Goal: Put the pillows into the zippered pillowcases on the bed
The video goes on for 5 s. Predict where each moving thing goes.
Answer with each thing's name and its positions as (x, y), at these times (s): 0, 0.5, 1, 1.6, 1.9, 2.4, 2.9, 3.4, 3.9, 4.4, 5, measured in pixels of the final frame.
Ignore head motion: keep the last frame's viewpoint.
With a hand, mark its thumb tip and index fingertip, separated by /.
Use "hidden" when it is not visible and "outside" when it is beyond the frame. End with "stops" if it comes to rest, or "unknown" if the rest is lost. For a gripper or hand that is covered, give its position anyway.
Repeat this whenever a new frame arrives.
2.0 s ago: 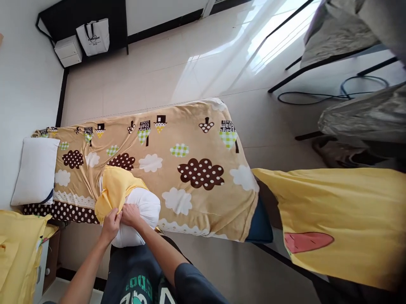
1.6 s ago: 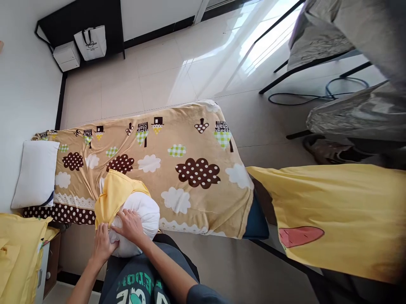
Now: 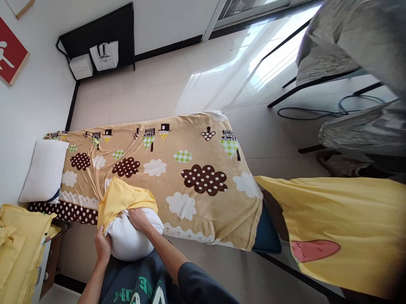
white pillow: (133, 235) (135, 228) (136, 224) (138, 220) (138, 218) (138, 209) (133, 202) (130, 197) (132, 192) (132, 188) (135, 189)
yellow zippered pillowcase: (123, 201) (127, 192) (128, 189) (130, 189) (131, 187) (133, 183) (142, 184) (145, 195) (145, 202) (146, 199) (141, 203)
left hand: (108, 230)/(107, 234) (110, 213)/(106, 219) (117, 204)/(117, 208) (133, 196)/(136, 194) (131, 191)/(135, 191) (139, 193)/(140, 192) (137, 186)/(139, 188) (133, 183)/(135, 183) (130, 178)/(131, 179) (129, 175)/(130, 174) (118, 178)/(119, 176)
right hand: (128, 215)/(130, 216) (130, 198)/(135, 200) unknown

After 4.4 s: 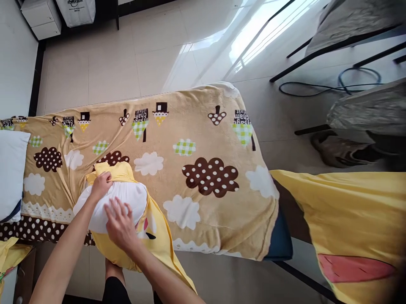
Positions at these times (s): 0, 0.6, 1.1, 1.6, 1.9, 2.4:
white pillow: (113, 207) (117, 206) (120, 204) (121, 202) (123, 197) (122, 200)
yellow zippered pillowcase: (134, 221) (127, 228) (128, 231) (127, 223) (121, 218) (116, 208)
left hand: (109, 182)/(110, 182) (92, 191)/(95, 185) (90, 197)/(91, 197) (86, 201)/(91, 200) (89, 199)/(96, 199) (92, 203)/(96, 206)
right hand: (107, 218)/(103, 204) (96, 218)/(97, 198) (100, 211)/(99, 196) (94, 201)/(93, 195) (95, 196)/(91, 190) (97, 204)/(92, 198)

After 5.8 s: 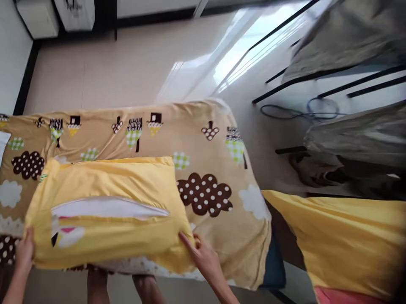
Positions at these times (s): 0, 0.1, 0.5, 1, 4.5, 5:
white pillow: (108, 209) (115, 232) (101, 218) (95, 218) hidden hidden
yellow zippered pillowcase: (109, 215) (117, 217) (101, 221) (97, 221) (103, 207) (102, 209)
left hand: (30, 226)/(37, 233) (45, 231)/(46, 242) (60, 229)/(57, 227) (115, 219)/(114, 206) unknown

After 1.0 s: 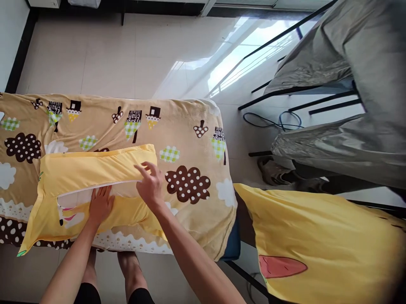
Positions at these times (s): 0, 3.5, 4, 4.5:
white pillow: (92, 198) hidden hidden (117, 182)
yellow zippered pillowcase: (96, 198) (105, 184) (107, 184) (133, 177)
right hand: (145, 179)/(135, 166) (163, 166)/(159, 170) (170, 169)/(167, 175) (148, 160)/(139, 148)

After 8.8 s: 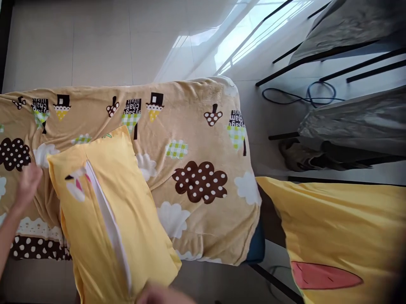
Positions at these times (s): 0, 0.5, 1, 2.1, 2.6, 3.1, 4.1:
white pillow: (112, 226) (92, 216) (63, 218) hidden hidden hidden (97, 210)
yellow zippered pillowcase: (113, 218) (101, 213) (79, 217) (97, 199) (105, 195) (108, 196) (98, 201)
left hand: (46, 170)/(42, 166) (58, 194)/(60, 193) (93, 220)/(98, 222) unknown

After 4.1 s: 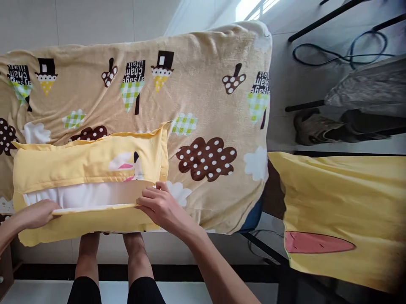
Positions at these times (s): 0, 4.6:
white pillow: (92, 195) (115, 220)
yellow zippered pillowcase: (92, 186) (119, 213)
right hand: (135, 201)/(143, 211) (197, 189)/(197, 196)

